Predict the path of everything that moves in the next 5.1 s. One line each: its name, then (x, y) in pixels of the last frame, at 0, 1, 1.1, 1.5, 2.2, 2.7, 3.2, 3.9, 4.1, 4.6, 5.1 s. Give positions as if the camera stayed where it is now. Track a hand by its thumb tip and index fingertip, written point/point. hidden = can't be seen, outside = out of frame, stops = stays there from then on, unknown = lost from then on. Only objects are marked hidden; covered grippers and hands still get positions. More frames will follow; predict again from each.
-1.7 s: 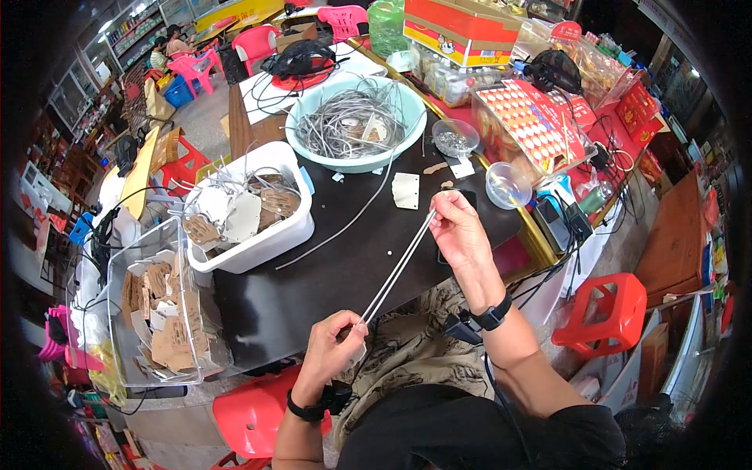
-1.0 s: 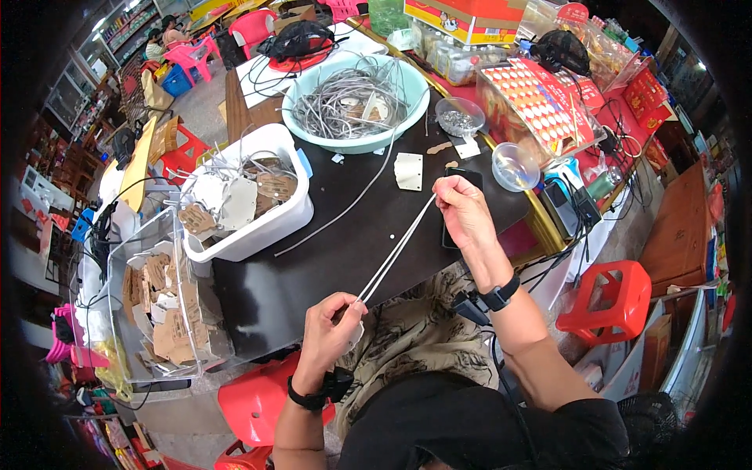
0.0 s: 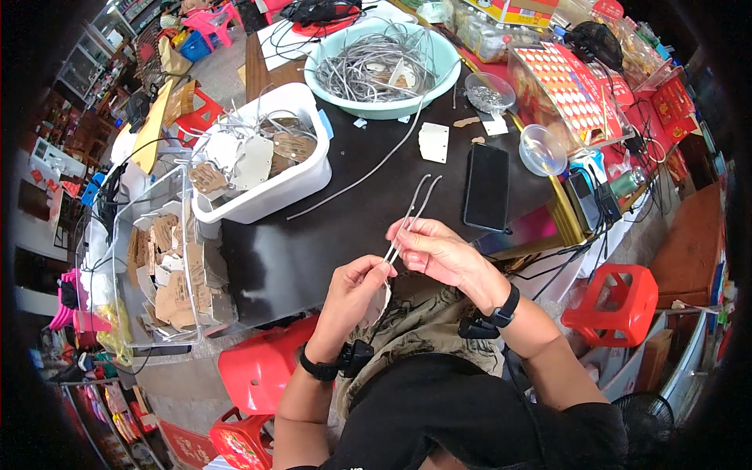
white and brown perforated cardboard piece: (378, 303) (377, 304) (376, 304) (378, 299) (380, 283) (353, 254) (358, 257) (371, 263) (371, 263) (374, 264) (368, 262)
doubled grey cord: (403, 231) (406, 220) (407, 220) (410, 219) (394, 253) (389, 244) (389, 251) (412, 272) (412, 274) (410, 269) (407, 279)
left hand: (385, 265)/(394, 275) (380, 271)/(384, 276) (379, 271)/(383, 276) (382, 274)/(386, 269) (386, 272)/(373, 255) (338, 252)/(336, 239) (361, 258)/(350, 248) (367, 258)/(356, 247) (368, 259)/(357, 248) (376, 259)/(365, 247) (353, 244)/(355, 246)
right hand: (402, 230)/(388, 231) (434, 167)/(423, 174) (438, 163)/(426, 169) (444, 158)/(447, 163) (397, 252)/(395, 246) (398, 240)/(397, 238) (387, 243)/(385, 238) (376, 255)/(371, 257) (375, 256)/(370, 261) (376, 246)/(378, 249) (377, 244)/(379, 250)

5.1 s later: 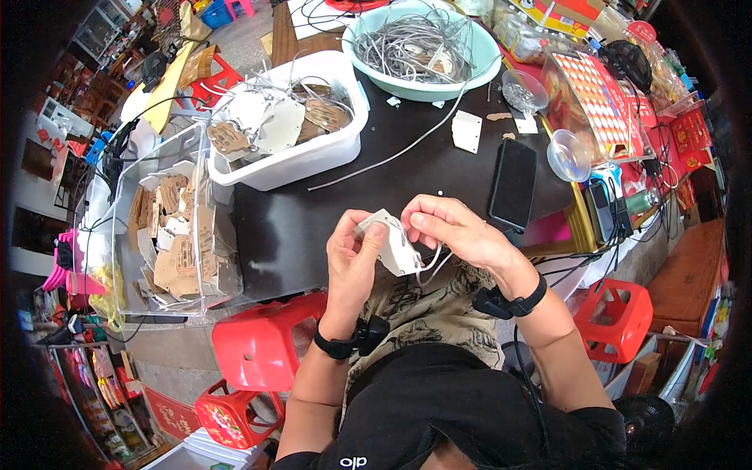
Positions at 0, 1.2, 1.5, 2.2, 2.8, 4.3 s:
white and brown perforated cardboard piece: (394, 244) (400, 249) (405, 248) (369, 231) (353, 236) (333, 219)
doubled grey cord: (432, 266) (429, 263) (433, 263) (401, 244) (390, 268) (407, 188)
left hand: (381, 224)/(381, 226) (393, 234)/(390, 232) (395, 230)/(391, 231) (348, 215)/(347, 219) (331, 216)/(334, 216) (397, 190)/(414, 199)
right hand: (406, 227)/(406, 233) (415, 223)/(409, 228) (406, 219)/(406, 229) (396, 252)/(394, 253) (395, 282)/(421, 283) (440, 187)/(423, 195)

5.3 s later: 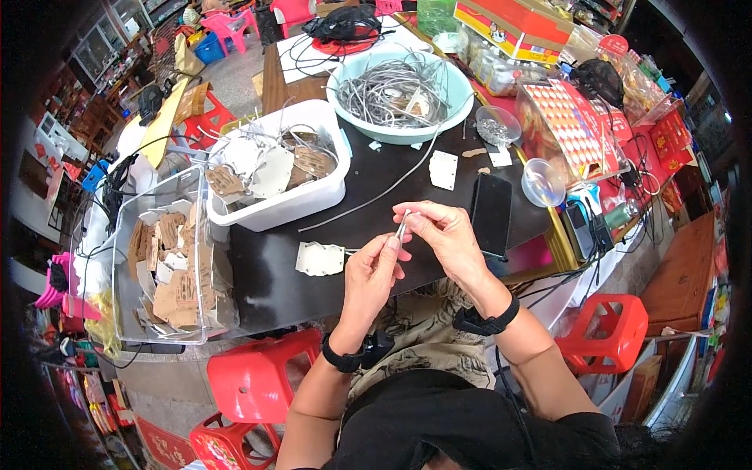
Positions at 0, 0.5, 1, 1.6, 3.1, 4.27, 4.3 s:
white and brown perforated cardboard piece: (320, 258) (320, 258) (320, 258) (339, 256) (389, 275) (374, 253) (369, 250)
doubled grey cord: (397, 237) (399, 238) (400, 235) (417, 211) (459, 224) (418, 253) (416, 253)
left hand: (395, 240)/(407, 240) (399, 242)/(409, 243) (402, 243)/(397, 223) (415, 218)/(428, 218) (400, 264)/(395, 246) (379, 259)/(378, 240) (373, 255)/(370, 237)
right hand: (408, 217)/(397, 210) (404, 220)/(395, 215) (416, 208)/(413, 206) (426, 202)/(407, 189) (542, 166)/(531, 166) (411, 258)/(410, 248) (409, 260)/(408, 250)

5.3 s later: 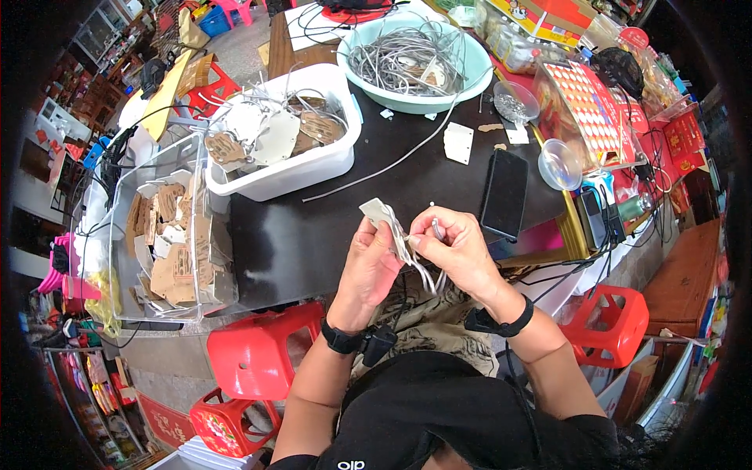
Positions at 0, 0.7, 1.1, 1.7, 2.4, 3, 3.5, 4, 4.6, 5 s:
white and brown perforated cardboard piece: (387, 228) (391, 232) (389, 234) (395, 240) (390, 238) (390, 241) (358, 225) (374, 230) (382, 241) (386, 251)
doubled grey cord: (431, 286) (423, 293) (428, 292) (424, 292) (422, 292) (426, 289) (418, 274) (422, 290) (401, 287) (415, 281)
left hand: (379, 224)/(385, 213) (384, 227)/(392, 217) (382, 232)/(388, 217) (391, 236)/(392, 224) (379, 223)/(388, 217) (383, 228)/(386, 225) (346, 211)/(350, 207) (363, 215)/(363, 215) (378, 230)/(374, 229) (384, 234)/(381, 228)
right hand: (410, 242)/(414, 244) (405, 224)/(403, 228) (413, 214)/(404, 224) (412, 212)/(409, 217) (406, 231)/(403, 234) (415, 213)/(411, 217) (497, 226)/(478, 258) (418, 198)/(417, 213) (396, 212)/(394, 225) (390, 221)/(391, 232)

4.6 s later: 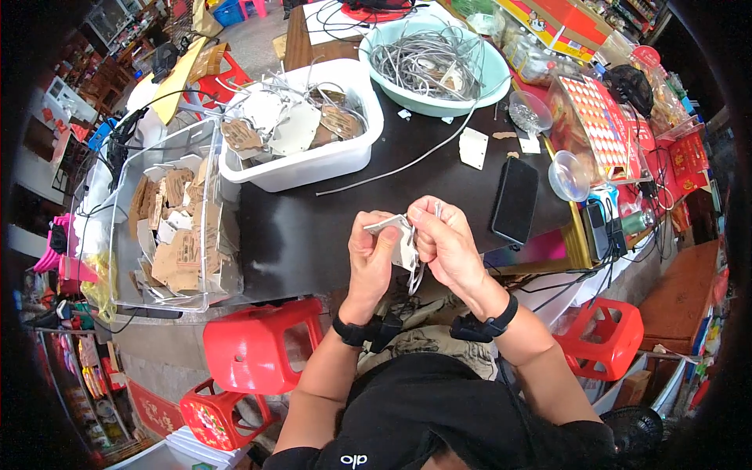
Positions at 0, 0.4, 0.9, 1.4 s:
white and brown perforated cardboard piece: (397, 240) (401, 250) (398, 261) (403, 263)
right hand: (414, 211)/(411, 224) (407, 220)/(407, 231) (408, 228)/(406, 238) (407, 230)/(405, 239)

